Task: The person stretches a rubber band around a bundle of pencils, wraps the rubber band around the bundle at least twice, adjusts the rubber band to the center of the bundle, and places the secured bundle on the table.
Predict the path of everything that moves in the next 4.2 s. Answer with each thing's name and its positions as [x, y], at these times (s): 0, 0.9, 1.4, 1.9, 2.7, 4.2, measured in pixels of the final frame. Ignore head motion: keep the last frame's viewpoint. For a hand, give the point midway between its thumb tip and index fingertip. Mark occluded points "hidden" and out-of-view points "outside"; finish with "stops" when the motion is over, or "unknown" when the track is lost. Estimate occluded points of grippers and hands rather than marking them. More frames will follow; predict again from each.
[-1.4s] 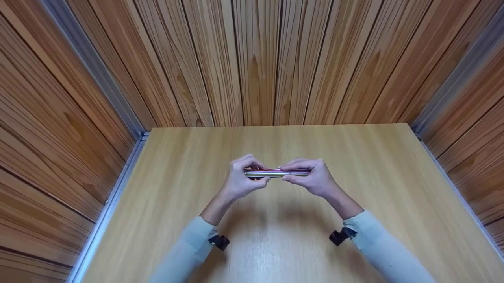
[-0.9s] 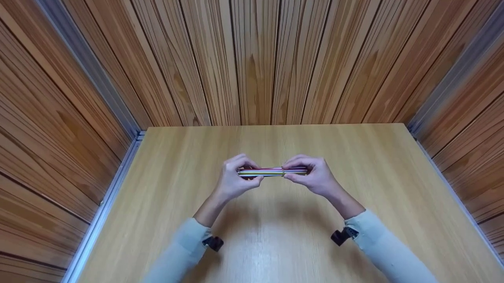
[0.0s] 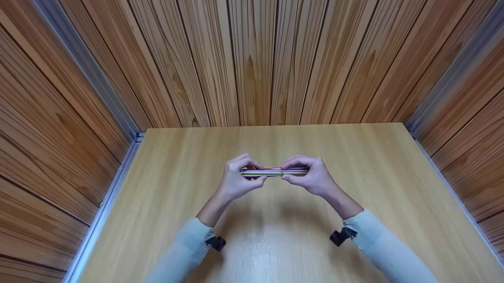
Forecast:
bundle of colored pencils: [274, 172] [277, 175] [275, 173] [274, 176] [278, 178] [275, 160]
thin rubber band: [281, 172] [286, 175] [283, 173] [281, 176] [285, 178] [274, 160]
left hand: [268, 174] [270, 177] [268, 175] [268, 177] [274, 180] [264, 163]
right hand: [285, 173] [288, 177] [289, 176] [285, 179] [289, 180] [291, 161]

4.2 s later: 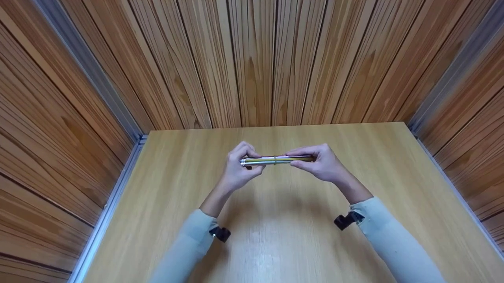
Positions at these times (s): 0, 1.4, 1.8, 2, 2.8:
bundle of colored pencils: [276, 160] [274, 177] stops
thin rubber band: [275, 160] [275, 177] stops
left hand: [265, 163] [260, 178] [260, 182] stops
right hand: [292, 161] [293, 176] stops

